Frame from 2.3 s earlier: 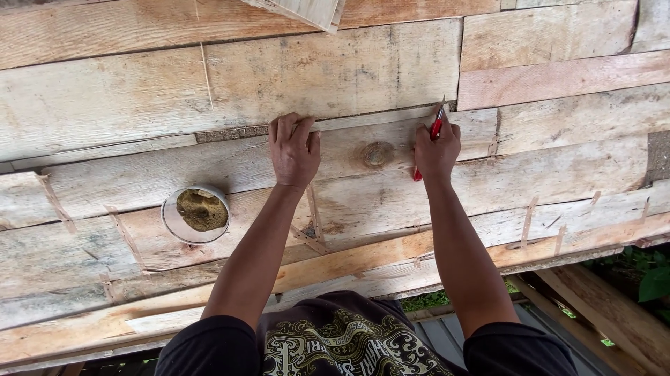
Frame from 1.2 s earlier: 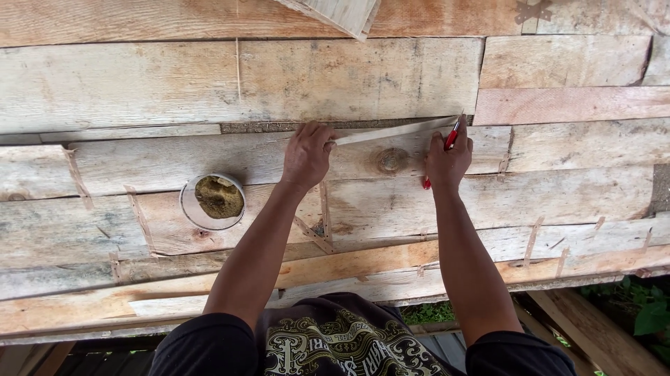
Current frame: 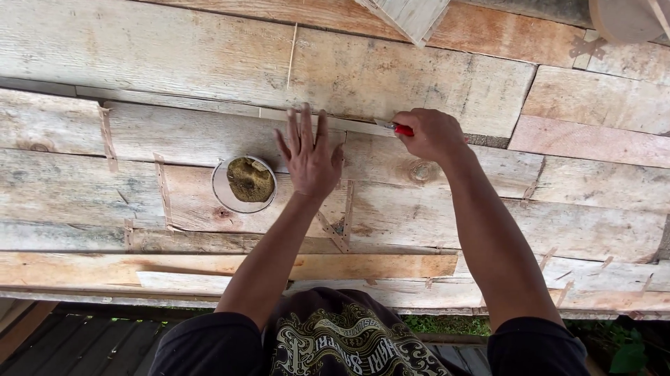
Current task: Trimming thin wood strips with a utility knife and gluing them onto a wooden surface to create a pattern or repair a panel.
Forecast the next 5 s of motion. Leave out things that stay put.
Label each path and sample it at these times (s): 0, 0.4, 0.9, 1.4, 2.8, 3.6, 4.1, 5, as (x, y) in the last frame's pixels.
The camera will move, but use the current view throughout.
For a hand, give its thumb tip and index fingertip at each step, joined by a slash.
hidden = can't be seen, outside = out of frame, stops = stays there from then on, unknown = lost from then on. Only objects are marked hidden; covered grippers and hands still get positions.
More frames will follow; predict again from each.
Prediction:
red utility knife: (404, 129) (407, 135) (431, 139) (439, 134) (439, 132) (436, 130) (414, 123) (329, 122)
left hand: (340, 142)/(325, 112) (337, 145)/(318, 110) (340, 147)/(319, 111) (341, 148)/(321, 112) (347, 156)/(320, 112) (352, 154)/(315, 119) (349, 155)/(313, 113) (341, 146)/(285, 114)
right hand: (400, 134)/(397, 127) (399, 145)/(397, 127) (420, 139)/(428, 132) (421, 134)/(437, 131) (422, 138)/(436, 131) (421, 136)/(439, 133) (396, 130)/(413, 108) (325, 128)/(329, 121)

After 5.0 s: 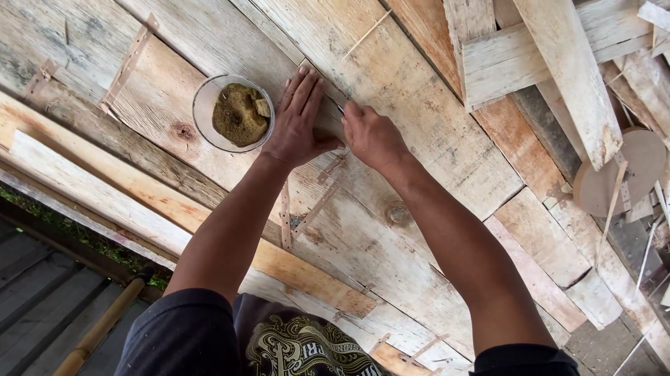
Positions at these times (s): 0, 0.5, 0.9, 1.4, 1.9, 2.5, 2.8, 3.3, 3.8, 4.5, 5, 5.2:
red utility knife: (351, 118) (351, 113) (352, 115) (361, 122) (364, 127) (376, 138) (379, 140) (385, 148) (393, 155) (406, 169) (412, 177) (415, 180)
right hand: (344, 120)/(351, 117) (343, 116)/(354, 113) (351, 120)/(356, 112) (358, 127)/(364, 123) (361, 133)/(367, 129) (374, 144)/(379, 139) (377, 147)/(383, 143) (381, 153)/(389, 150) (391, 161)/(397, 160) (404, 175)/(409, 173) (410, 181)/(417, 181) (412, 186)/(419, 184)

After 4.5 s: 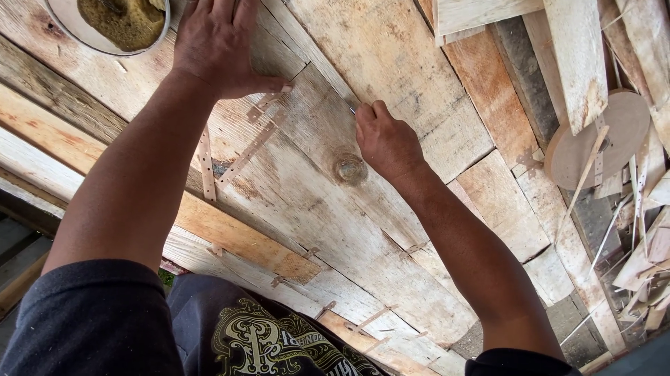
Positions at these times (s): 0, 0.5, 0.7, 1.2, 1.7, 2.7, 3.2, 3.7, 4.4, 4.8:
red utility knife: (361, 117) (368, 127) (372, 132) (395, 158) (372, 145) (328, 81) (305, 67) (374, 66) (337, 95) (393, 84)
thin pale wood strip: (312, 51) (312, 51) (312, 51) (312, 51) (312, 51) (312, 51) (312, 51) outside (370, 3) outside
left hand: (286, 93)/outside (284, 89)/outside (281, 89)/outside (279, 86)/outside (294, 89)/outside (291, 78)/(270, 3) (278, 83)/outside (277, 84)/outside (280, 85)/outside (282, 85)/outside
right hand: (358, 124)/(365, 122) (365, 133)/(373, 133) (368, 139)/(376, 136) (391, 164)/(398, 163) (363, 134)/(375, 131) (327, 84)/(337, 76) (305, 72)/(314, 62) (372, 62)/(388, 52) (335, 98)/(341, 94) (370, 83)/(405, 59)

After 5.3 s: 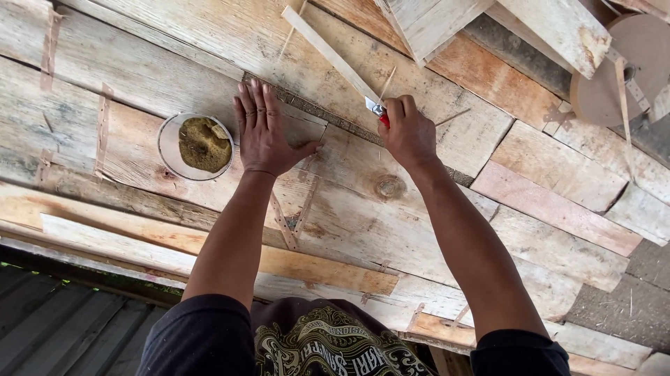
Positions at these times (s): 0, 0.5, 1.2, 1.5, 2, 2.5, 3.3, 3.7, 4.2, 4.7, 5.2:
red utility knife: (384, 120) (370, 131) (374, 145) (376, 147) (383, 149) (413, 157) (413, 153) (416, 154) (389, 155) (318, 113) (315, 110)
thin pale wood strip: (341, 66) (322, 122) (323, 119) (323, 118) (319, 117) stops
left hand: (317, 145)/(265, 84) (316, 146)/(272, 83) (323, 142)/(284, 83) (321, 144)/(288, 85) (318, 147)/(298, 89) (316, 146)/(299, 87) (316, 145)/(298, 87) (318, 146)/(298, 87) (317, 147)/(293, 85) (316, 148)/(274, 81) (317, 148)/(259, 83)
right hand: (386, 120)/(387, 104) (369, 136)/(367, 130) (368, 146)/(371, 135) (372, 146)/(374, 135) (374, 144)/(384, 139) (389, 154)/(404, 154) (390, 152)/(400, 154) (392, 153)/(402, 154) (374, 147)/(387, 137) (308, 112)/(316, 111) (307, 111)/(315, 110)

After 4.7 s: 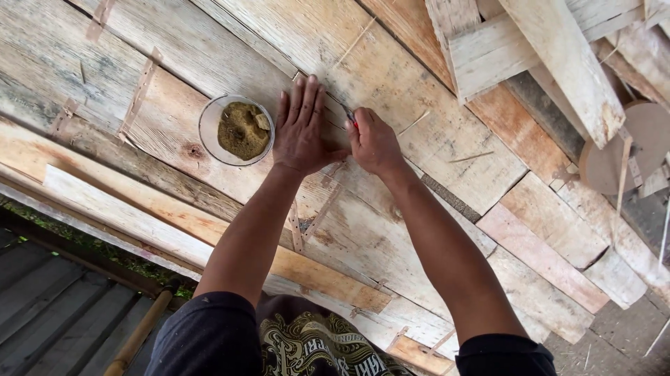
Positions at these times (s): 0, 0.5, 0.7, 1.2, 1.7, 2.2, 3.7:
red utility knife: (356, 125) (352, 122) (352, 123) (382, 130) (377, 139) (384, 139) (392, 158)
thin pale wood strip: (345, 120) (345, 120) (345, 120) (345, 120) (359, 127) stops
left hand: (345, 157)/(323, 86) (346, 158)/(308, 84) (352, 156)/(307, 85) (349, 161)/(309, 85) (347, 160)/(315, 86) (352, 160)/(324, 89) (351, 153)/(332, 99)
right hand: (348, 122)/(353, 123) (345, 120)/(351, 122) (344, 120)/(350, 119) (364, 137)/(381, 125) (376, 143)/(381, 139) (376, 143)/(378, 132) (379, 163)/(387, 151)

